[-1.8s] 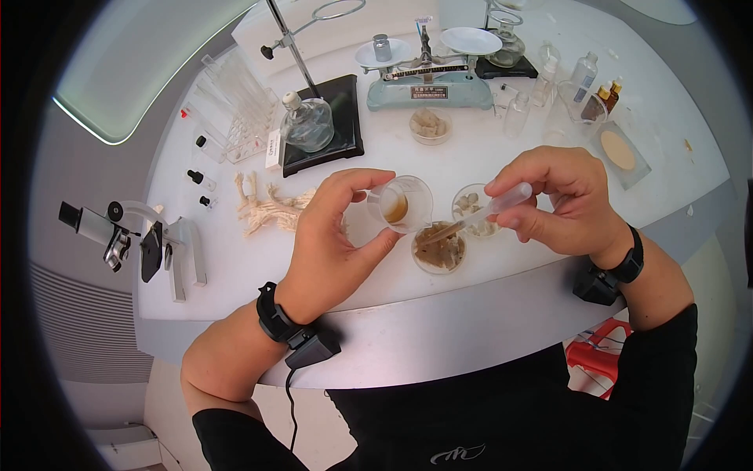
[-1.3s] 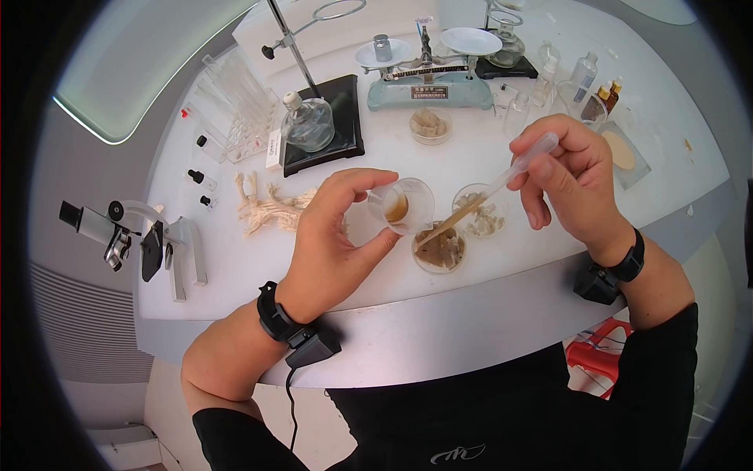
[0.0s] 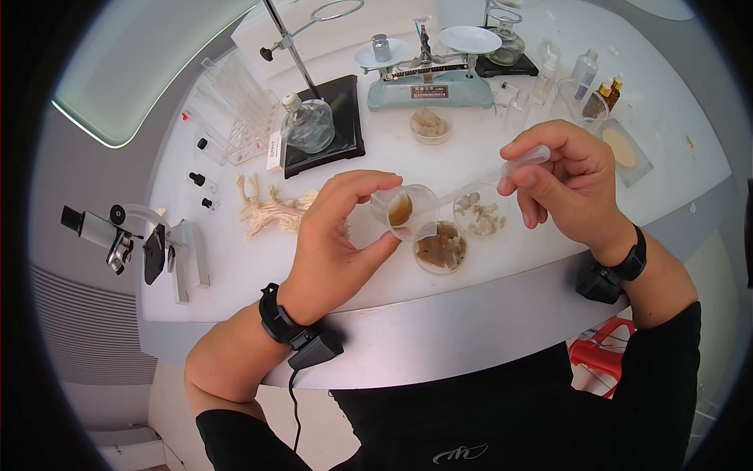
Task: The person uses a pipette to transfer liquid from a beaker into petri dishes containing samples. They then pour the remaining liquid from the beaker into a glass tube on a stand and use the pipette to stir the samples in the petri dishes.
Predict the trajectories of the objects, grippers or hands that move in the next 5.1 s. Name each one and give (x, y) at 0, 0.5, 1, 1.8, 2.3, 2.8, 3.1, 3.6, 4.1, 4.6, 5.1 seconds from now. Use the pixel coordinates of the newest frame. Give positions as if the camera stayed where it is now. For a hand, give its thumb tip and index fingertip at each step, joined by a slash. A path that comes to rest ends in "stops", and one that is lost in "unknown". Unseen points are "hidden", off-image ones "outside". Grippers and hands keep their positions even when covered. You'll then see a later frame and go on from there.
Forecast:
translucent plastic pipette: (478, 185) (482, 196) (487, 213) (483, 228) (484, 226) (482, 223) (482, 222) (481, 219) (480, 191) (517, 174) (484, 196)
right hand: (516, 175)/(503, 156) (518, 183)/(508, 175) (524, 189)/(513, 176) (507, 214)/(503, 213) (505, 217)/(499, 210) (500, 216)/(495, 199) (500, 216)/(494, 195) (505, 208)/(495, 184) (519, 173)/(508, 162) (549, 154)/(532, 137) (511, 187)/(504, 173)

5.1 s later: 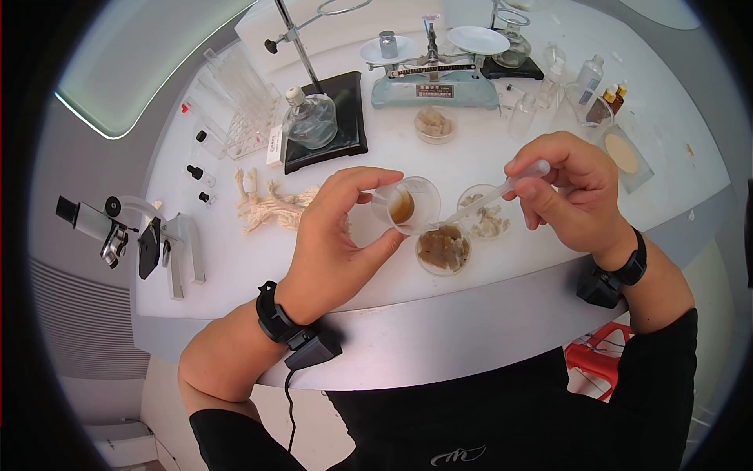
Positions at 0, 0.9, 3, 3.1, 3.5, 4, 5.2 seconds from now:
right hand: (518, 189)/(511, 175) (517, 190)/(510, 187) (519, 177)/(506, 161) (520, 175)/(507, 160) unknown

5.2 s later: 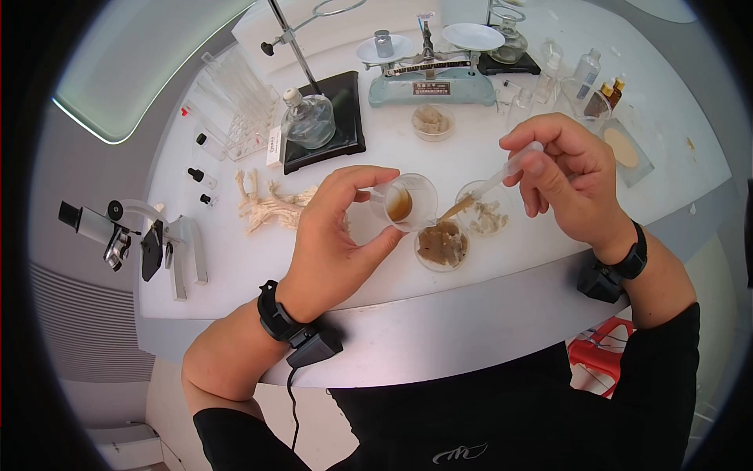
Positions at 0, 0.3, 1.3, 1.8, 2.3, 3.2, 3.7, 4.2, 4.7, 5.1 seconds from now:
translucent plastic pipette: (487, 185) (488, 184) (488, 184) (488, 184) (488, 184) (488, 185) (490, 185) (499, 169) (486, 177) (485, 180)
right hand: (523, 161)/(506, 147) (530, 153)/(506, 147) (542, 142)/(506, 147) (542, 143)/(506, 148) unknown

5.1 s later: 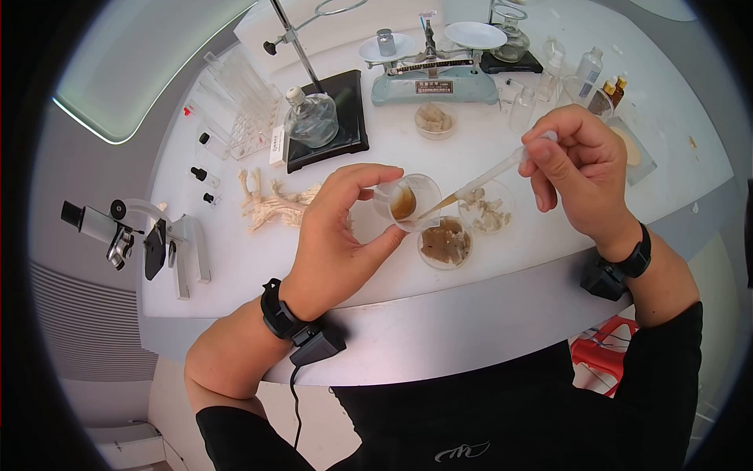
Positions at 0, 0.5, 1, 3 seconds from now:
translucent plastic pipette: (487, 177) (487, 180) (502, 166) (489, 202)
right hand: (535, 147)/(526, 141) (535, 155)/(528, 150) (559, 128)/(539, 124) (520, 178)/(516, 180)

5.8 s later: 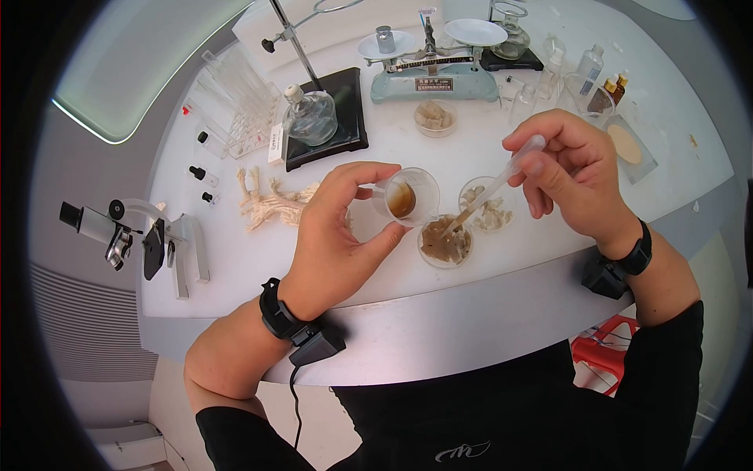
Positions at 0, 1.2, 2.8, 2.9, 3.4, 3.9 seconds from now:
translucent plastic pipette: (491, 190) (482, 168) (486, 211) stops
right hand: (524, 160)/(509, 148) (531, 147)/(519, 136) (512, 199)/(506, 187) (512, 200)/(508, 190) (515, 199)/(512, 201) (512, 200)/(512, 200)

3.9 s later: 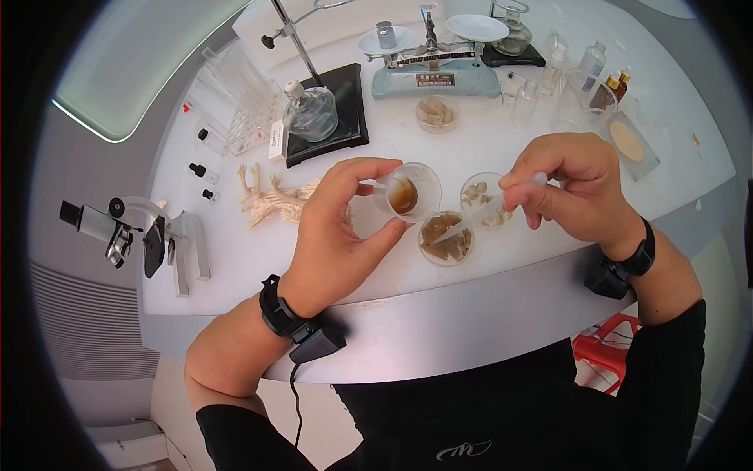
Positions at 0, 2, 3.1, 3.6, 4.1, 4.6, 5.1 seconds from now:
right hand: (514, 195)/(514, 195) (509, 195)/(504, 174) (512, 190)/(504, 166) (517, 185)/(506, 165) (542, 160)/(508, 164) (567, 133)/(505, 160) (565, 135)/(504, 158)

